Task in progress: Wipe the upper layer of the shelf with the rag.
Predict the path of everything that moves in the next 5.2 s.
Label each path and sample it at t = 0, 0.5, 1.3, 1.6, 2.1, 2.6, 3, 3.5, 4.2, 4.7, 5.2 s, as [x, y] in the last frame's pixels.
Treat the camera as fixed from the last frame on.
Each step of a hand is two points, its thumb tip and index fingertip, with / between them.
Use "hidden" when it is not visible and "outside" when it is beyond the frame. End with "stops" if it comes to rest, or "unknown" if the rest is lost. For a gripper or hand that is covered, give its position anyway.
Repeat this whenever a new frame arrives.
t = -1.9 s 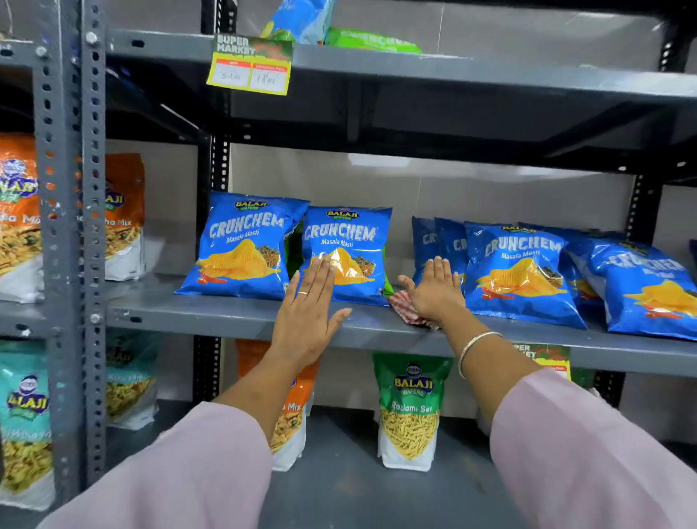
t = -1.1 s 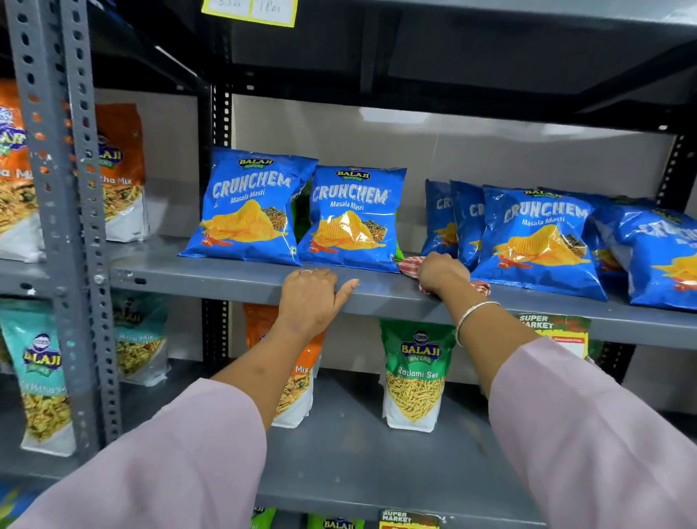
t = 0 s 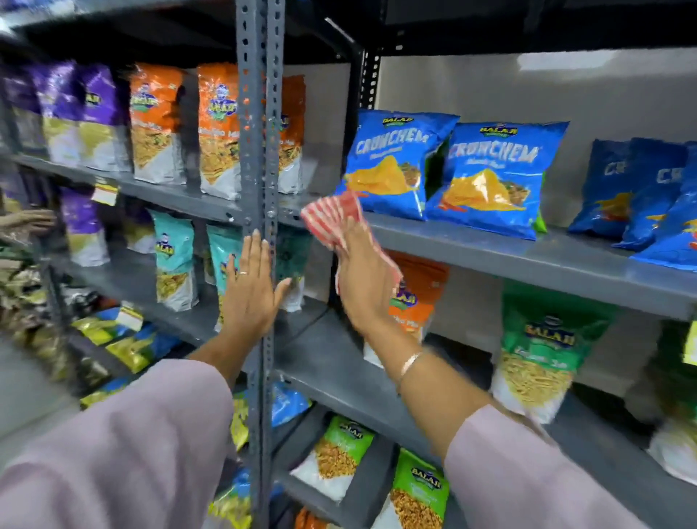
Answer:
red and white checked rag: [338, 224] [321, 304] [317, 356] [345, 334] [350, 323] [339, 335] [306, 356] [317, 338] [303, 363] [341, 323] [335, 319]
left hand: [288, 274]/[261, 244] [279, 300]/[279, 262] [291, 288]/[278, 256] [287, 290]/[277, 261] [285, 289]/[278, 261] [283, 288]/[277, 260] [287, 291]/[277, 259] [286, 288]/[275, 259] [289, 289]/[276, 260] [285, 289]/[275, 262] [283, 289]/[280, 261]
right hand: [350, 244]/[348, 209] [322, 317]/[328, 303] [298, 340]/[298, 338] [336, 344]/[349, 332] [335, 332]/[352, 324] [307, 325]/[310, 327] [292, 359]/[290, 345] [318, 338]/[310, 332] [298, 373]/[300, 349] [329, 334]/[349, 318] [319, 324]/[330, 311]

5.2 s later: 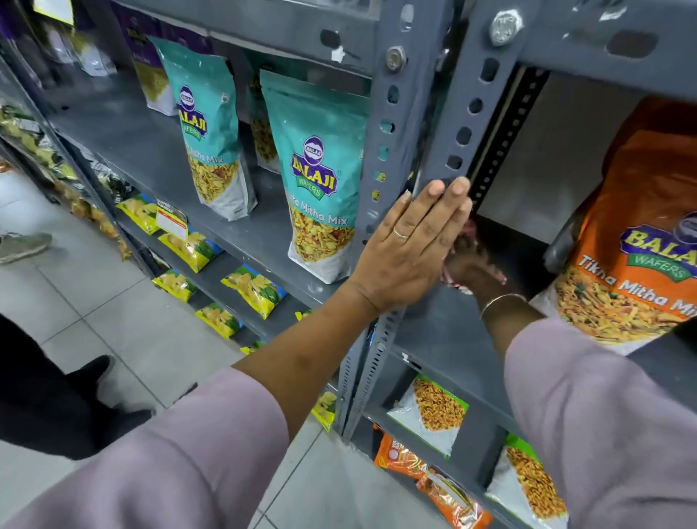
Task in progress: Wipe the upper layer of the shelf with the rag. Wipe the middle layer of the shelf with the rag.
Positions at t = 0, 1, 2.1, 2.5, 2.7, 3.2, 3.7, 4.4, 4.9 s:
red and white checked rag: [466, 247] [457, 332] outside outside outside [674, 352] outside outside [692, 351]
left hand: [438, 236]/[470, 187] [437, 233]/[471, 187] [638, 452]/[566, 392] [631, 451]/[564, 400] [613, 444]/[561, 400] [601, 449]/[563, 401] [605, 450]/[568, 405] [590, 445]/[565, 406] [591, 444]/[567, 406]
right hand: [442, 252]/[456, 230] [443, 349]/[454, 318] outside [690, 418]/outside [674, 380]/outside [669, 365]/[664, 336] outside outside [684, 360]/[691, 329]

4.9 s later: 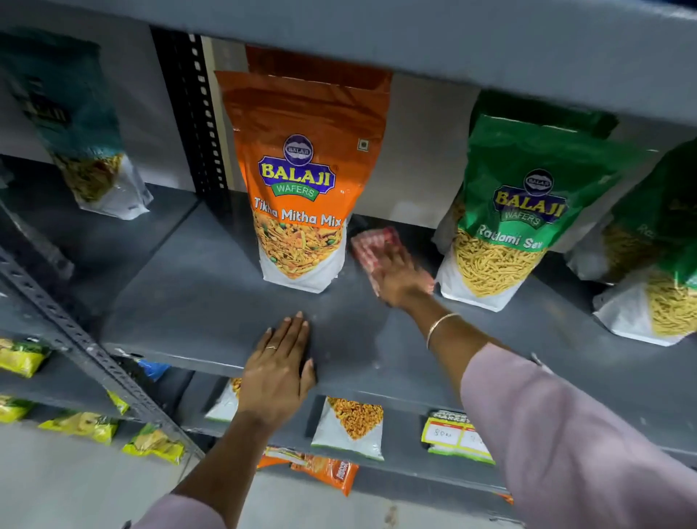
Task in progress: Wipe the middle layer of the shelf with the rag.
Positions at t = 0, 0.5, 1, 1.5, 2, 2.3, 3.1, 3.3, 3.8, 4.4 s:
red and white checked rag: [383, 255] [367, 242] [375, 237] [376, 233] [359, 346] [412, 326] [459, 343] [543, 377] [583, 333] [547, 275]
left hand: [305, 358]/[299, 334] [301, 373]/[293, 348] [306, 356]/[298, 333] [305, 357]/[298, 333] [302, 364]/[297, 340] [300, 364]/[293, 345] [302, 358]/[290, 337] [341, 356]/[327, 334] [534, 388]/[485, 347] [506, 390]/[472, 365]
right hand: [377, 264]/[382, 239] [363, 260]/[360, 233] [368, 259]/[363, 228] [376, 253]/[367, 228] [375, 395]/[356, 358] [411, 346]/[394, 321] [444, 368]/[441, 331] [559, 403]/[532, 368] [566, 350]/[580, 317] [533, 299]/[546, 265]

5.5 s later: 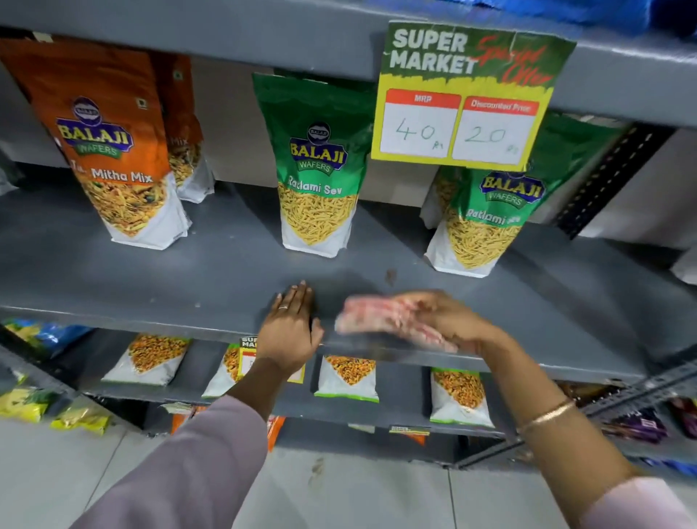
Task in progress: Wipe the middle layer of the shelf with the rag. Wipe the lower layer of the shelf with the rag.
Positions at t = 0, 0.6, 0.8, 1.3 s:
red and white checked rag: [387, 320] [393, 301] [375, 279] [384, 228]
right hand: [398, 326]/[381, 307] [412, 303]/[388, 283] [374, 299]/[369, 274] [364, 230]/[373, 212]

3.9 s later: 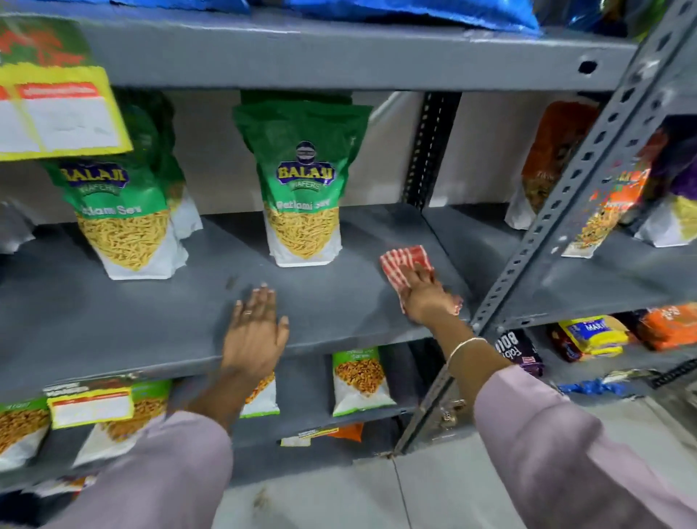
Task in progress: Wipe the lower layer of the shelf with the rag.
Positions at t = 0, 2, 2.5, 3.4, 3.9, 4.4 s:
red and white checked rag: [411, 273] [361, 230] [362, 216] [451, 267] [381, 300] [379, 322]
left hand: [281, 321]/[265, 308] [345, 316]/[322, 286] [341, 325]/[320, 313] [345, 319]/[321, 293] [340, 322]/[317, 306] [334, 320]/[318, 304]
right hand: [406, 285]/[406, 260] [352, 244]/[345, 214] [359, 236]/[347, 201] [438, 281]/[451, 259] [383, 302]/[363, 284] [404, 334]/[378, 319]

